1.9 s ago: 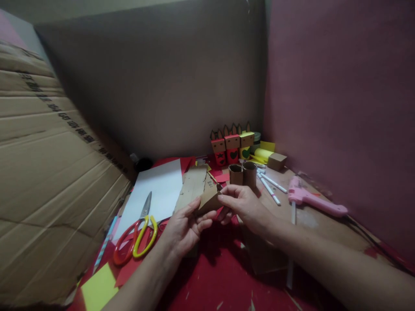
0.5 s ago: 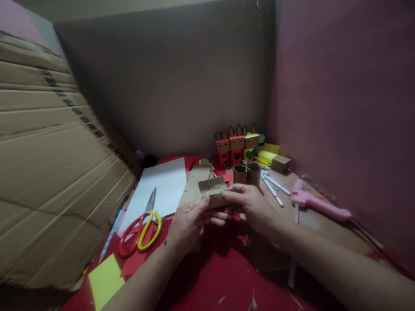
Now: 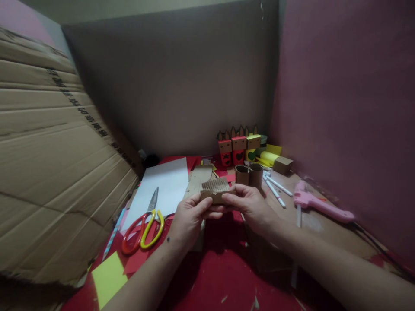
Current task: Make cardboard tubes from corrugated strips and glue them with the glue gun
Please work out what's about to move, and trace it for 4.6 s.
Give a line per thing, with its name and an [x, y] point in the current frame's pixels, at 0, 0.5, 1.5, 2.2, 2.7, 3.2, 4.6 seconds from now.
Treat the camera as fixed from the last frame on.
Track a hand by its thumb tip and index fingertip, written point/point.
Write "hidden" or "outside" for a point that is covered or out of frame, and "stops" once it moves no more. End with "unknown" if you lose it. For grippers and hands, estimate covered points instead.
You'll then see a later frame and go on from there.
brown corrugated cardboard piece: [215, 191] [215, 191] [206, 179] [200, 180] [193, 174] [194, 177] [211, 185]
pink hot glue gun: [313, 201] [313, 201] [309, 198] [319, 187] [321, 203] [295, 197] [226, 215]
left hand: [215, 198]/[220, 193] [214, 197]/[217, 189] [209, 191]/[209, 185] [209, 195]/[210, 192] [202, 192]/[205, 188] [203, 192]/[206, 185] [204, 193]/[212, 191]
right hand: [224, 196]/[225, 197] [223, 197]/[221, 192] [321, 207]/[309, 186] [322, 196]/[317, 184] [307, 212]/[294, 183] [279, 213]/[271, 204] [228, 223]/[217, 204]

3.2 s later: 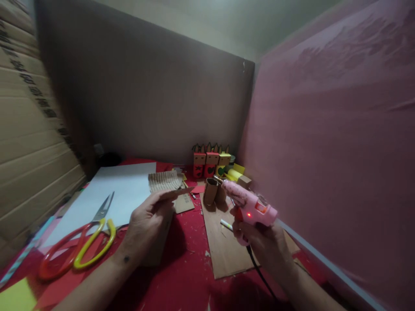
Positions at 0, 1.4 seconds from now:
brown corrugated cardboard piece: [168, 185] [183, 194]
pink hot glue gun: [250, 207] [191, 219]
right hand: [238, 221]/[233, 214] [196, 230]/[187, 212]

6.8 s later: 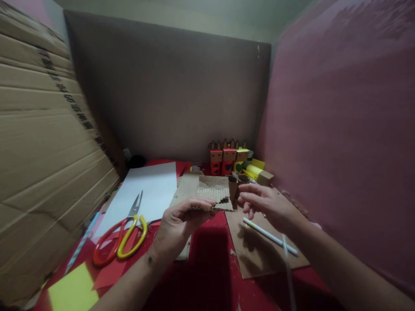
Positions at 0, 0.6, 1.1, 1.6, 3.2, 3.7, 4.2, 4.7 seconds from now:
brown corrugated cardboard piece: [214, 193] [216, 207] [216, 222] [213, 237] [216, 248] [211, 235] [208, 211] [210, 211]
left hand: [211, 213]/[213, 210] [208, 209]/[210, 211] [212, 220]/[211, 222] [211, 231]/[208, 232] unknown
right hand: [241, 193]/[237, 188] [228, 203]/[219, 195] [225, 222]/[207, 207] [235, 245]/[207, 211] [220, 244]/[204, 224] [226, 214]/[218, 209] [225, 205]/[230, 219] [223, 206]/[223, 210]

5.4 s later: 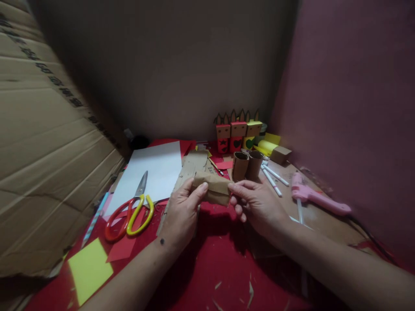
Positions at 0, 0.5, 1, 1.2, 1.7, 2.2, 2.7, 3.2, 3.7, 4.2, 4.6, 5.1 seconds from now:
brown corrugated cardboard piece: [213, 190] [217, 191] [219, 190] [222, 190] [228, 187] [222, 189] [219, 186] [219, 185] [229, 206] [228, 204] [227, 201] [228, 196]
left hand: [207, 183]/[213, 176] [217, 191]/[222, 183] [219, 195]/[223, 185] [217, 193]/[223, 186] [214, 191]/[214, 197] [218, 194]/[220, 188] [219, 194]/[220, 187] [215, 197]/[221, 195] [225, 216]/[221, 229] [225, 215]/[225, 225] [228, 213]/[235, 211] [221, 208]/[227, 206]
right hand: [230, 184]/[234, 192] [226, 193]/[224, 196] [224, 199]/[217, 188] [225, 197]/[219, 185] [228, 193]/[224, 182] [226, 194]/[222, 186] [225, 192]/[219, 186] [237, 193]/[239, 183] [228, 239]/[229, 210] [229, 237]/[232, 215] [225, 217]/[229, 210] [223, 224]/[223, 205]

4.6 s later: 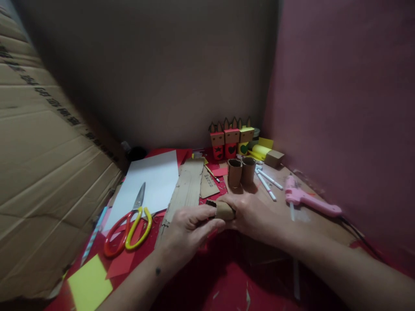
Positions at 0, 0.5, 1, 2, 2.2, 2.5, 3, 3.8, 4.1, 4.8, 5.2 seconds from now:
brown corrugated cardboard piece: [222, 210] [222, 205] [220, 198] [202, 189] [212, 193] [216, 198] [215, 197] [222, 197] [219, 196] [212, 196] [213, 196]
left hand: [223, 223]/[229, 220] [216, 218]/[221, 215] [214, 209]/[213, 197] [197, 189]/[199, 191] [207, 196]/[209, 194] [218, 207]/[220, 210] [217, 205]/[220, 200] [219, 206]/[222, 199] [215, 205]/[217, 198] [208, 201]/[208, 197] [208, 200]/[208, 203]
right hand: [221, 226]/[225, 219] [218, 234]/[218, 214] [224, 219]/[217, 193] [226, 192]/[229, 191] [224, 198]/[220, 195] [220, 206]/[215, 199] [223, 204]/[219, 206] [224, 206]/[221, 197] [225, 202]/[220, 195] [223, 205]/[222, 204] [229, 201]/[228, 198]

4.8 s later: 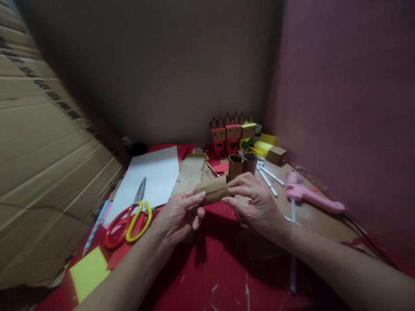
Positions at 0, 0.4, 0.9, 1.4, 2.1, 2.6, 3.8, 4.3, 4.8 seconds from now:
brown corrugated cardboard piece: [212, 190] [213, 190] [225, 185] [223, 200] [222, 208] [224, 210] [226, 206] [243, 183] [255, 180]
left hand: [208, 195]/[208, 192] [208, 195]/[208, 198] [204, 188]/[198, 180] [214, 198]/[214, 184] [225, 214]/[226, 223] [226, 218]/[228, 223] [214, 210]/[217, 216] [240, 191]/[242, 178] [249, 190]/[249, 182]
right hand: [223, 199]/[221, 199] [228, 196]/[228, 192] [227, 191]/[229, 175] [225, 211]/[222, 189] [219, 224]/[218, 210] [215, 227]/[216, 215] [216, 225]/[215, 201] [236, 209]/[232, 162] [253, 192]/[252, 173]

